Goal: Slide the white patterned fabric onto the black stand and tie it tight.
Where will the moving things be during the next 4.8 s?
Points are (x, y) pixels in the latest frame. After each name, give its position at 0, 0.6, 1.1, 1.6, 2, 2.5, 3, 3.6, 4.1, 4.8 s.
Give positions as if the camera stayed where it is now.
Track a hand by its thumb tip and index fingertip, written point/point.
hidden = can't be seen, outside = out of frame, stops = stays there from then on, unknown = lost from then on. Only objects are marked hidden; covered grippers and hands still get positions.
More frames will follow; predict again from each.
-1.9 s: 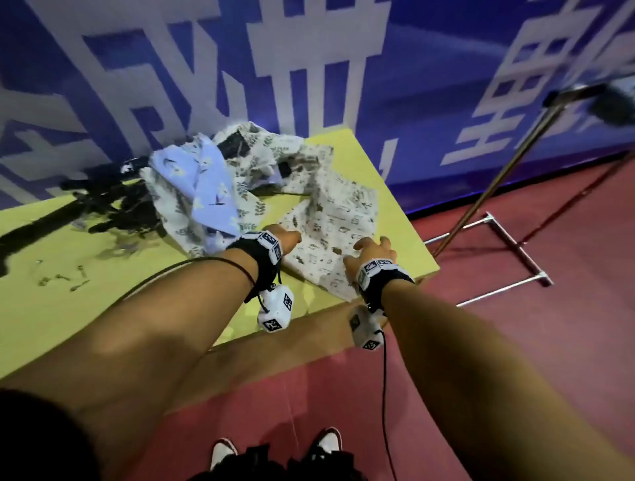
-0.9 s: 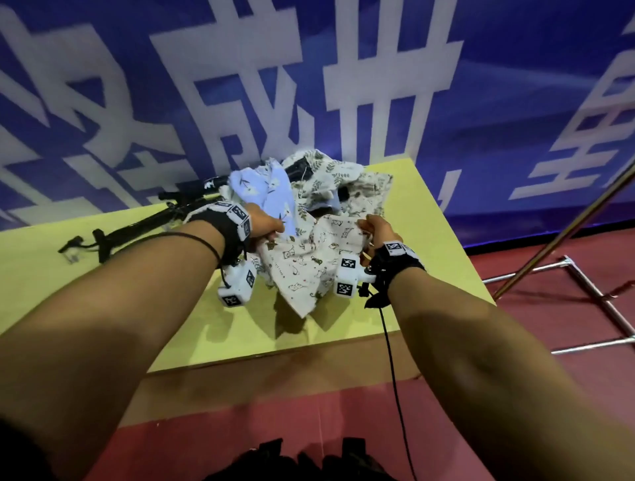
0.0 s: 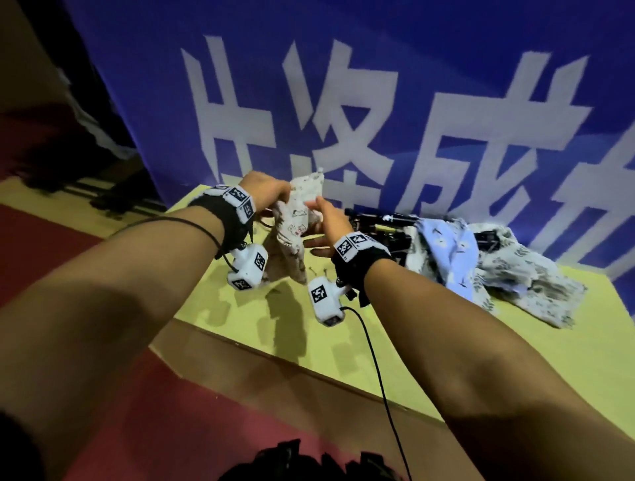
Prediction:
white patterned drawstring bag: (294, 226) (238, 237) (252, 254) (271, 275) (291, 280) (291, 285) (270, 274) (236, 264) (226, 245) (289, 238)
black hand pump (stand): (365, 222) (365, 222) (365, 222) (365, 222) (365, 222) (365, 222) (365, 222) (365, 222) (365, 222) (338, 216)
left hand: (286, 197)/(284, 200) (229, 213)/(239, 213) (263, 239)/(258, 223) (263, 249)/(257, 243) (290, 250)/(293, 243) (286, 260)/(280, 253) (263, 249)/(286, 236) (211, 238)/(228, 216) (216, 197)/(231, 183) (280, 203)/(280, 200)
right hand: (315, 199)/(303, 204) (262, 221)/(265, 221) (270, 230)/(262, 224) (310, 235)/(308, 242) (324, 280)/(319, 279) (318, 268)/(321, 277) (284, 254)/(286, 264) (258, 259)/(260, 233) (256, 217)/(253, 221) (340, 219)/(341, 223)

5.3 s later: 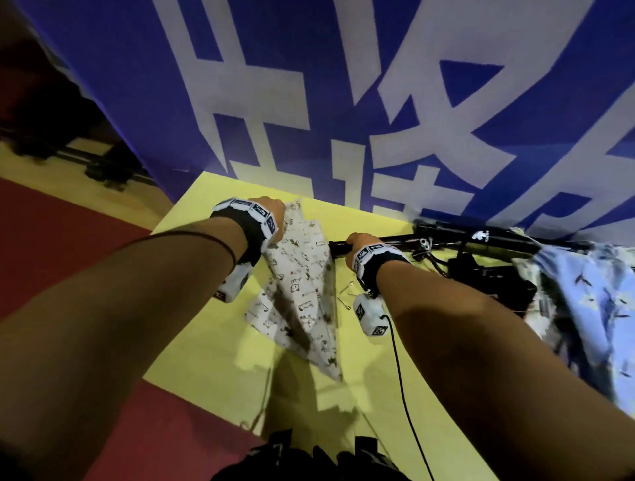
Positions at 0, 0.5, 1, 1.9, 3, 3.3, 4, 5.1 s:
white patterned drawstring bag: (300, 288) (296, 281) (287, 239) (282, 234) (343, 263) (348, 259) (345, 254) (323, 230)
black hand pump (stand): (392, 243) (389, 245) (401, 226) (361, 167) (378, 205) (372, 190) (359, 195) (388, 123)
left hand: (263, 238)/(266, 227) (275, 223)/(273, 227) (288, 176)/(275, 186) (288, 168)/(313, 157) (366, 188)/(358, 181) (375, 159)/(350, 162) (342, 151)/(325, 159) (313, 166)/(331, 162)
right hand: (353, 266)/(347, 252) (339, 263)/(341, 244) (337, 214)/(345, 196) (349, 189)/(357, 155) (367, 179)/(376, 164) (392, 248)/(403, 221) (383, 257)/(400, 251) (362, 171)/(377, 162)

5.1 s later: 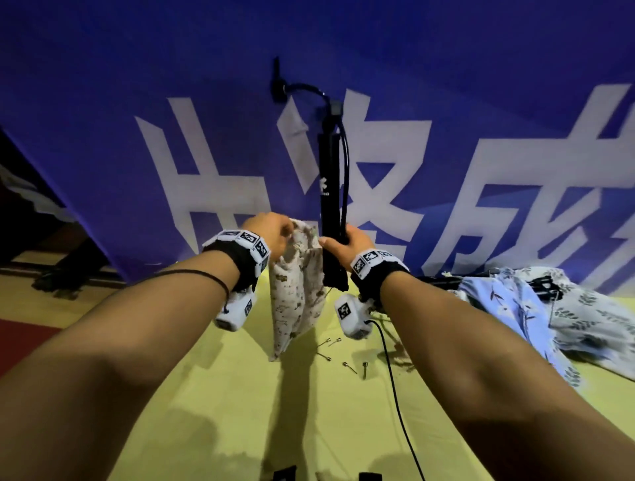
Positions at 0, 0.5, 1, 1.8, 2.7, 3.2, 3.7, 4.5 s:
white patterned drawstring bag: (296, 288) (277, 323) (274, 329) (287, 288) (291, 301) (289, 297) (289, 297) (285, 294)
black hand pump (stand): (331, 203) (335, 181) (338, 189) (274, 239) (280, 250) (281, 243) (277, 242) (293, 242)
left hand: (282, 239)/(294, 235) (272, 294)/(275, 275) (265, 290)/(271, 265) (285, 227)/(274, 229) (296, 245)/(286, 243) (293, 263)/(283, 247) (287, 253)/(271, 227) (288, 252)/(295, 236)
right hand: (318, 239)/(328, 231) (308, 210)/(314, 207) (301, 217)/(310, 218) (304, 259)/(306, 242) (308, 236)/(304, 240) (307, 226)/(306, 227) (306, 221)/(294, 218) (279, 226)/(283, 213)

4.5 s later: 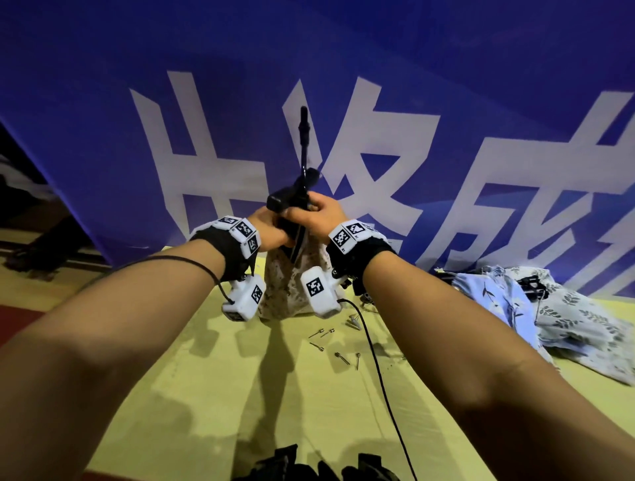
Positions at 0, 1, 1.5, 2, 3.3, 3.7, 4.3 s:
white patterned drawstring bag: (284, 283) (288, 284) (289, 290) (299, 288) (310, 298) (302, 289) (284, 301)
black hand pump (stand): (296, 230) (304, 245) (309, 259) (316, 257) (302, 246) (305, 230) (296, 220)
left hand: (289, 240)/(296, 224) (253, 234)/(260, 226) (257, 250)/(258, 246) (247, 237)/(251, 241) (318, 232)/(321, 219) (318, 199)/(320, 186) (294, 170)/(296, 149)
right hand: (283, 213)/(287, 200) (296, 214)/(300, 212) (301, 239)/(301, 232) (314, 236)/(315, 230) (323, 176)/(310, 161) (319, 153)/(308, 159) (282, 229)/(279, 205)

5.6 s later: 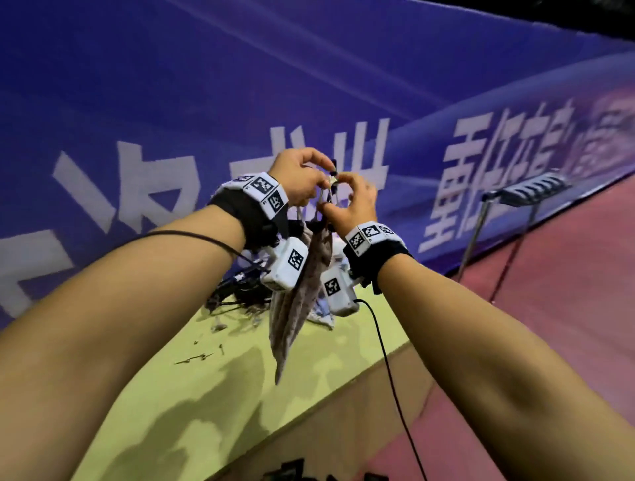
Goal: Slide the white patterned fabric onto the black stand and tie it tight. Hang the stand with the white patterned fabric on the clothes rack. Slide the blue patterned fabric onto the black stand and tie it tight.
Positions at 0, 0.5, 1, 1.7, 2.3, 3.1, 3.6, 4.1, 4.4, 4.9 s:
white patterned drawstring bag: (298, 303) (518, 303) (593, 296) (547, 236) (526, 235) (526, 236) (526, 236) hidden hidden hidden
black hand pump (stand): (303, 233) (525, 242) (589, 253) (547, 211) (526, 217) (522, 222) (522, 222) hidden hidden hidden
blue floral drawstring bag: (319, 315) (319, 315) (319, 315) (319, 315) (319, 315) (319, 315) (319, 315) (319, 315) (290, 272) (286, 278)
left hand: (316, 183)/(329, 172) (537, 202)/(555, 197) (599, 231)/(599, 231) (547, 193)/(552, 194) (524, 201)/(525, 205) (524, 207)/(521, 211) (467, 215)/(463, 220) (353, 269)/(350, 276) (310, 259)/(310, 266) (320, 277)/(318, 276)
right hand: (320, 203)/(329, 189) (522, 207)/(527, 221) (598, 221)/(593, 228) (552, 199)/(556, 203) (524, 210)/(522, 212) (533, 213)/(535, 211) (477, 225)/(471, 222) (366, 267)/(358, 265) (324, 273)/(320, 269) (321, 278)/(318, 277)

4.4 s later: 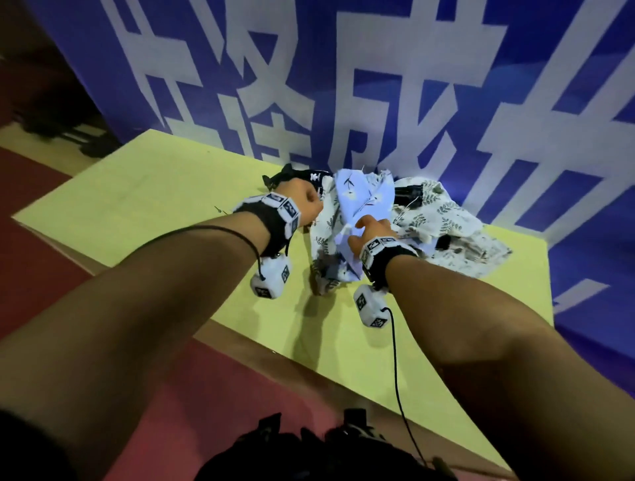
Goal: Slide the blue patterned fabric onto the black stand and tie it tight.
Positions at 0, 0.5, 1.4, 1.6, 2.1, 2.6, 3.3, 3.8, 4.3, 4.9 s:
blue floral drawstring bag: (359, 208) (358, 205) (308, 146) (281, 162) (186, 190) (141, 187) (162, 193) (160, 187) (166, 200) (167, 206)
left hand: (317, 202)/(312, 211) (346, 235)/(347, 233) (288, 91)/(299, 85) (254, 100)/(268, 100) (156, 159)/(152, 158) (107, 141)/(119, 142) (170, 200)/(176, 181) (189, 194)/(187, 199) (184, 199)/(169, 189) (171, 188)/(173, 193)
right hand: (349, 235)/(360, 228) (362, 240)/(368, 237) (334, 172)/(333, 169) (316, 157)/(322, 160) (228, 143)/(234, 134) (176, 196)/(187, 197) (189, 199)/(193, 202) (208, 179)/(215, 181) (226, 187)/(230, 187) (190, 194)/(190, 192)

